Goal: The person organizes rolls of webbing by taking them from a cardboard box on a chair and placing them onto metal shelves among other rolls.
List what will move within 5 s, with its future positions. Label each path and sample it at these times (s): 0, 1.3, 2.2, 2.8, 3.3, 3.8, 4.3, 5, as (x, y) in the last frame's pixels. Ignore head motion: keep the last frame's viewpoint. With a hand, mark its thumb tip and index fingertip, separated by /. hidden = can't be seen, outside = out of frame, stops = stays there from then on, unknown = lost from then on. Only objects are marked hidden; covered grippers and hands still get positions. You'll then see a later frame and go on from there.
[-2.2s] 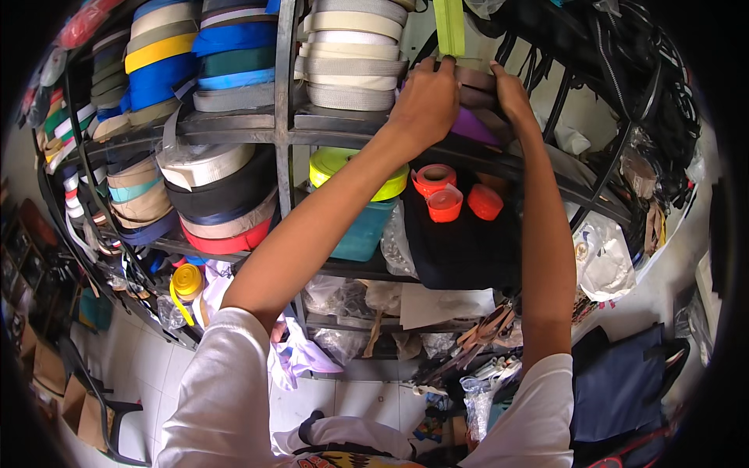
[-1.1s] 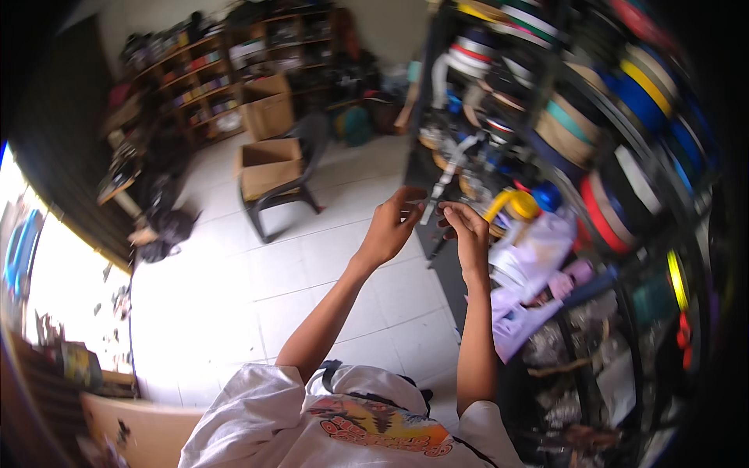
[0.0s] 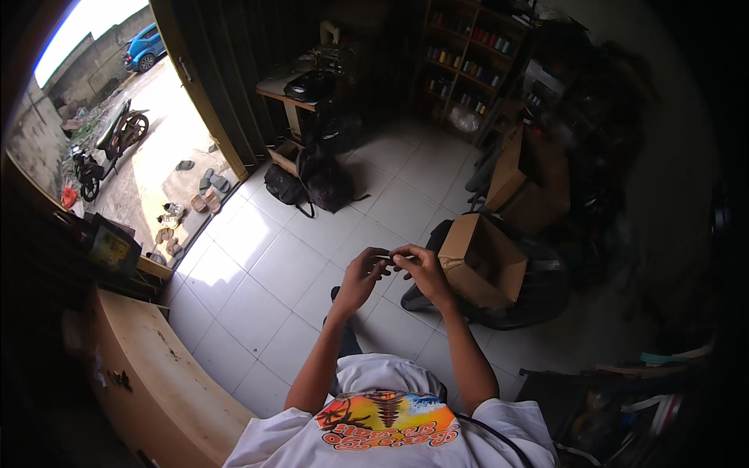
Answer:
brown webbing roll: hidden hidden hidden hidden hidden (506, 214) (496, 213) (543, 196)
left hand: (385, 262)/(388, 256) (489, 124)/(491, 128) (518, 188)/(519, 189) (513, 188)/(521, 186) (520, 186)/(527, 189) (511, 188)/(514, 192) (508, 190)/(511, 194) (526, 191)/(525, 194)
right hand: (396, 258)/(392, 258) (489, 129)/(487, 134) (519, 194)/(524, 208) (514, 188)/(521, 201) (520, 188)/(526, 200) (504, 206)/(512, 222) (496, 209)/(501, 226) (546, 191)/(543, 203)

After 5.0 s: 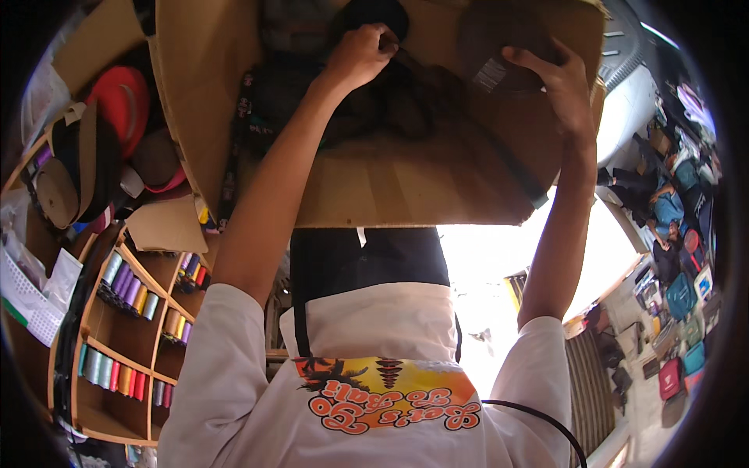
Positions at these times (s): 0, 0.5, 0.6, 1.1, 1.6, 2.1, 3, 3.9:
brown webbing roll: (503, 47) (562, 284) (560, 298) (576, 340) (616, 312) (657, 288) hidden hidden
left hand: (395, 45)/(392, 41) (569, 318)/(574, 280) (569, 329)/(574, 297) (580, 354)/(585, 337) (621, 317)/(622, 306) (661, 295)/(664, 282) unknown
right hand: (511, 50)/(513, 42) (580, 309)/(572, 277) (574, 320)/(573, 292) (576, 360)/(581, 342) (615, 330)/(619, 317) (655, 301)/(656, 292) unknown

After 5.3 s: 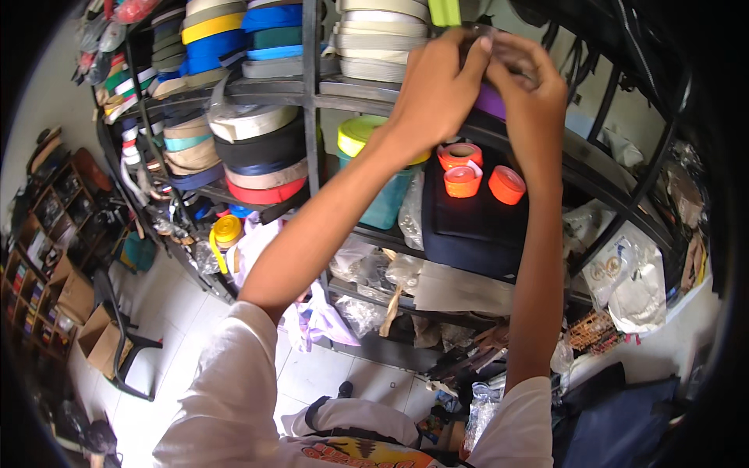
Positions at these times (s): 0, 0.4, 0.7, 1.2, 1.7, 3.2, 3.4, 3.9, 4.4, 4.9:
left hand: (481, 46)/(472, 52) (184, 231)/(202, 226) (82, 349)/(90, 341) (57, 402)/(60, 397) unknown
right hand: (486, 57)/(497, 44) (195, 241)/(196, 227) (92, 352)/(89, 343) (60, 401)/(60, 399) unknown

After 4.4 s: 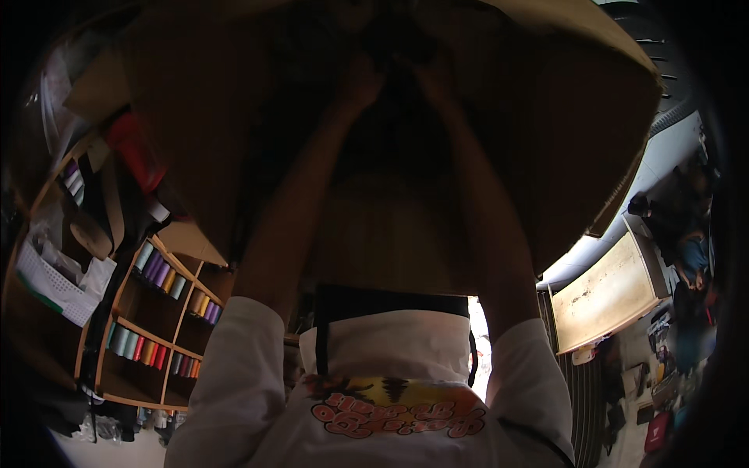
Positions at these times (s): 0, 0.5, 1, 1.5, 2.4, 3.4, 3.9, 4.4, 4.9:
navy blue webbing roll: (396, 41) (399, 57) (393, 58) (403, 70) (438, 96) (404, 104) (511, 377) (517, 387) (544, 389)
left hand: (394, 62)/(365, 40) (387, 73)/(355, 41) (385, 80)/(363, 44) (399, 87)/(390, 50) (387, 47)/(378, 41) (395, 117)/(376, 97) (513, 381)/(519, 344) (512, 394)/(515, 363) (496, 356)/(497, 344)
right hand: (393, 57)/(415, 34) (401, 66)/(431, 46) (397, 75)/(419, 43) (407, 90)/(417, 55) (451, 88)/(446, 86) (465, 91)/(477, 62) (539, 373)/(548, 340) (523, 396)/(548, 365) (543, 411)/(571, 392)

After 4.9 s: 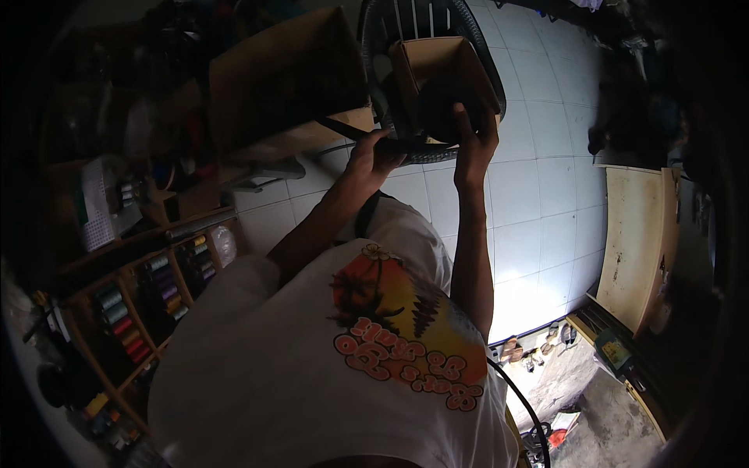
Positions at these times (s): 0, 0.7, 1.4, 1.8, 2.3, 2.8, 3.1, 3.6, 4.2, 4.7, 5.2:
navy blue webbing roll: (448, 110) (434, 135) (571, 215) (614, 207) (656, 162) (675, 155) (674, 133) (664, 73) (651, 40) hidden hidden
left hand: (385, 127)/(390, 132) (423, 108)/(424, 112) (598, 192)/(577, 195) (633, 190)/(606, 173) (663, 143)/(642, 137) (682, 142)/(672, 141) (680, 122)/(668, 117) (663, 61)/(655, 65) unknown
right hand: (457, 106)/(474, 90) (438, 130)/(455, 114) (594, 221)/(595, 196) (624, 221)/(626, 214) (666, 176)/(662, 174) (687, 167)/(681, 159) (687, 139)/(679, 133) (672, 77)/(670, 74) unknown

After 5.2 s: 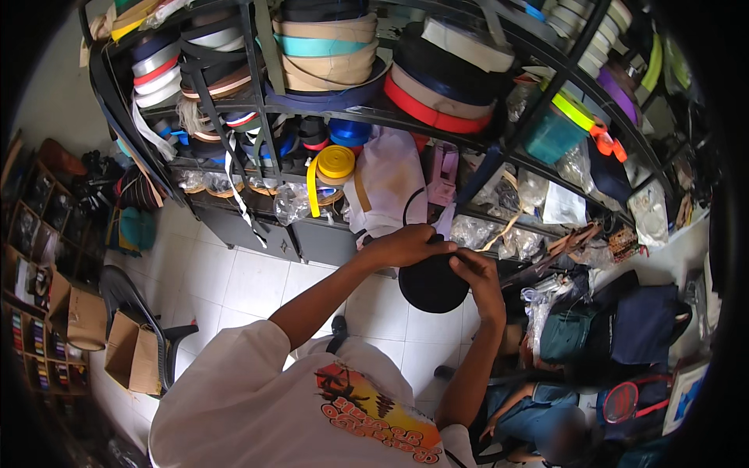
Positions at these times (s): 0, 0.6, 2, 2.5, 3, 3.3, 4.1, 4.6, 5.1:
navy blue webbing roll: (433, 278) (449, 231) (501, 190) (515, 183) (530, 180) (526, 177) (535, 139) (531, 138) (529, 135)
left hand: (453, 245)/(431, 247) (470, 202)/(461, 209) (497, 163)/(490, 164) (514, 161)/(509, 168) (514, 161)/(509, 166) (508, 158)/(510, 169) (512, 107)/(520, 98) (512, 115)/(519, 106) (506, 113)/(517, 102)
right hand: (453, 259)/(450, 250) (474, 217)/(473, 209) (525, 206)/(523, 196) (533, 171)/(530, 164) (551, 188)/(550, 183) (550, 188)/(548, 180) (531, 149)/(551, 145) (527, 145)/(543, 139) (524, 146)/(543, 144)

